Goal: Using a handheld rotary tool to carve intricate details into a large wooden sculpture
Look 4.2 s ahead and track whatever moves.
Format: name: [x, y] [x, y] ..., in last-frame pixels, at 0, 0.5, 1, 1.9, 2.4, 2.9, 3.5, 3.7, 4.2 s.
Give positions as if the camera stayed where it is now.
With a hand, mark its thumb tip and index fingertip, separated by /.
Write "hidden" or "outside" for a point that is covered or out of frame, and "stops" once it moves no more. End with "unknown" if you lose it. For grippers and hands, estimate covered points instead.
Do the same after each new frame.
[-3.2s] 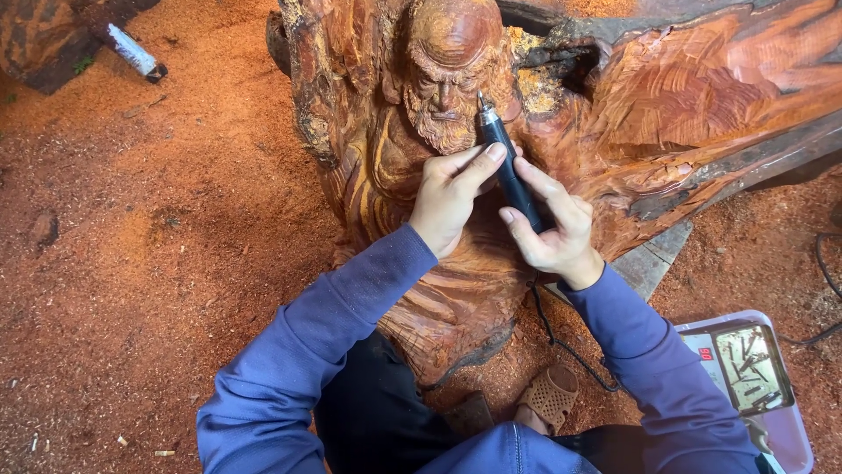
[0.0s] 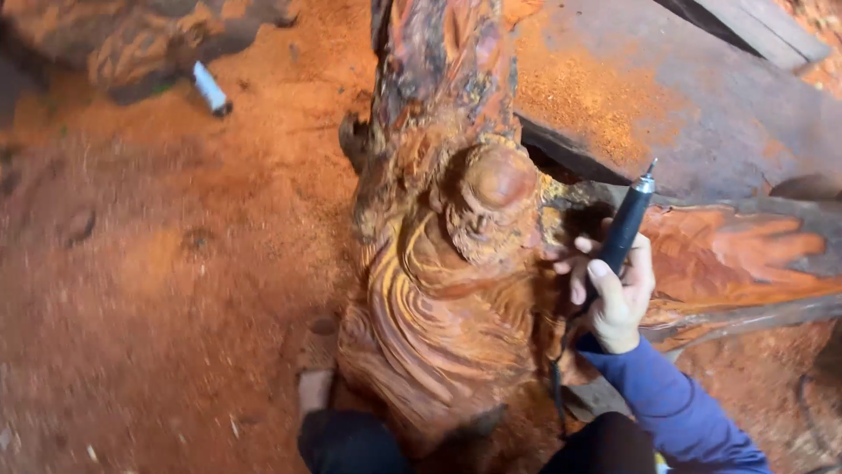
black corded rotary carving tool: [621, 234] [626, 257] [563, 358] [405, 290] [417, 271] [420, 268] [417, 267] [404, 270] [388, 291]
right hand: [595, 264]/[611, 229] [591, 277]/[618, 243] [533, 365]/[580, 349] [385, 310]/[430, 288] [395, 295]/[440, 273] [398, 293]/[441, 273] [393, 292]/[440, 274] [374, 296]/[426, 278] [360, 319]/[414, 277]

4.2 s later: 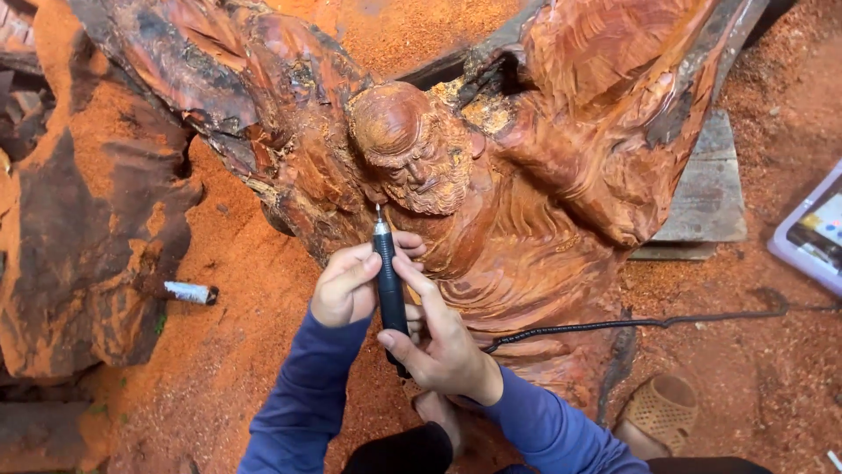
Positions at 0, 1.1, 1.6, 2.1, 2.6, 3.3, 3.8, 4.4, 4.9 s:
black corded rotary carving tool: [389, 292] [374, 264] [359, 263] [377, 259] [371, 259] stops
left hand: [378, 259]/[409, 251] [370, 225]/[383, 237] [355, 219]/[364, 238] [374, 221]/[406, 219] [371, 218]/[375, 239] [360, 215]/[367, 236] stops
right hand: [383, 335]/[400, 261] [375, 301]/[399, 224] [365, 295]/[390, 219] [363, 299]/[400, 226] [370, 293]/[397, 219] [372, 290]/[395, 217] [374, 291]/[397, 219] stops

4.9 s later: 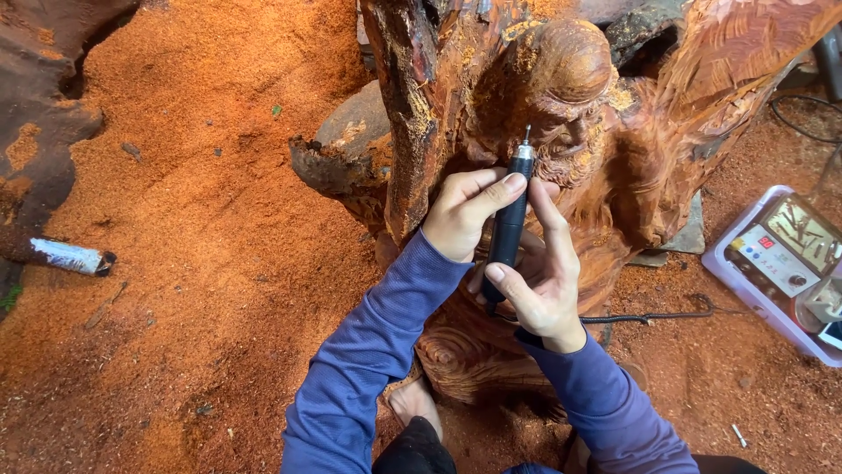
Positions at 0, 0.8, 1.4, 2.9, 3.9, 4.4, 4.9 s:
black corded rotary carving tool: [508, 222] [510, 224] [521, 222] [532, 228] stops
left hand: [538, 169]/[539, 193] [532, 176]/[533, 201] [518, 177]/[523, 198] [533, 184]/[533, 218] [546, 187]/[544, 223] [555, 181]/[558, 212] [543, 184]/[543, 215]
right hand: [491, 264]/[541, 181] [495, 266]/[538, 183] [511, 258]/[540, 185] [524, 260]/[552, 194] stops

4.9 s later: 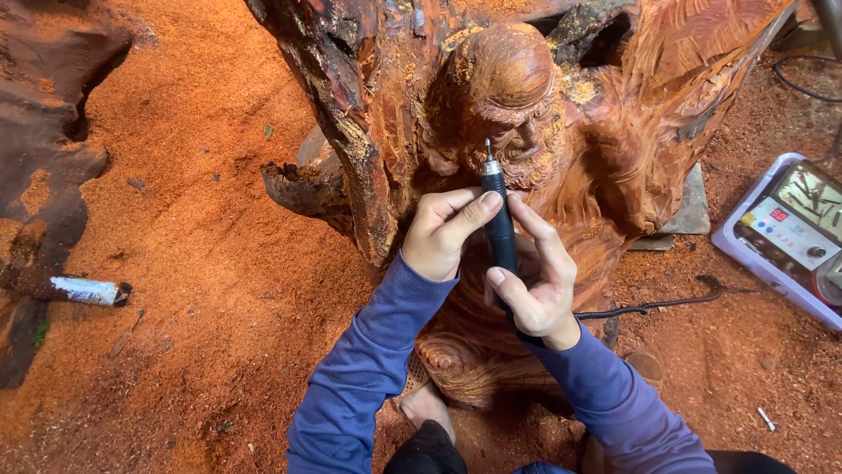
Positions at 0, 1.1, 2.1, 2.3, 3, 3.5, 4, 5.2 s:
black corded rotary carving tool: [499, 236] [480, 245] [476, 238] [476, 238] [479, 236] [486, 236] [496, 236] [498, 236]
left hand: [499, 193]/[503, 224] [488, 198]/[497, 217] [483, 196]/[486, 221] [485, 193]/[487, 221] [485, 193]/[480, 225] [487, 192]/[490, 216] [508, 195]/[508, 220] [513, 196]/[512, 219]
right hand: [494, 269]/[515, 201] [467, 291]/[502, 195] [465, 286]/[500, 189] [467, 284]/[500, 192] [474, 276]/[507, 189] [483, 276]/[516, 190] [487, 277]/[520, 194] [488, 277]/[523, 193]

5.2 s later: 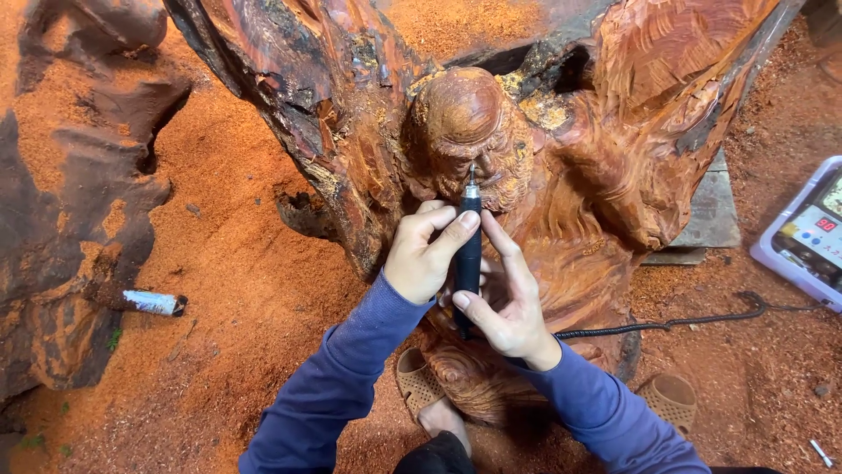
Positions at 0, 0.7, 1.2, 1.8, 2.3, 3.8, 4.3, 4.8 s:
black corded rotary carving tool: [468, 255] [467, 257] [468, 258] [468, 257] [453, 260] [452, 262] [451, 305] [488, 420]
left hand: [477, 219]/[481, 239] [475, 218]/[479, 236] [474, 219]/[478, 237] [474, 221]/[477, 237] [459, 226]/[461, 233] [460, 226]/[463, 228] [445, 286]/[460, 273] [470, 385]/[492, 365]
right hand: [462, 293]/[493, 215] [461, 294]/[491, 217] [463, 294]/[494, 216] [467, 292]/[498, 217] [455, 291]/[486, 223] [445, 296]/[482, 229] [451, 343]/[469, 278] outside/[473, 424]

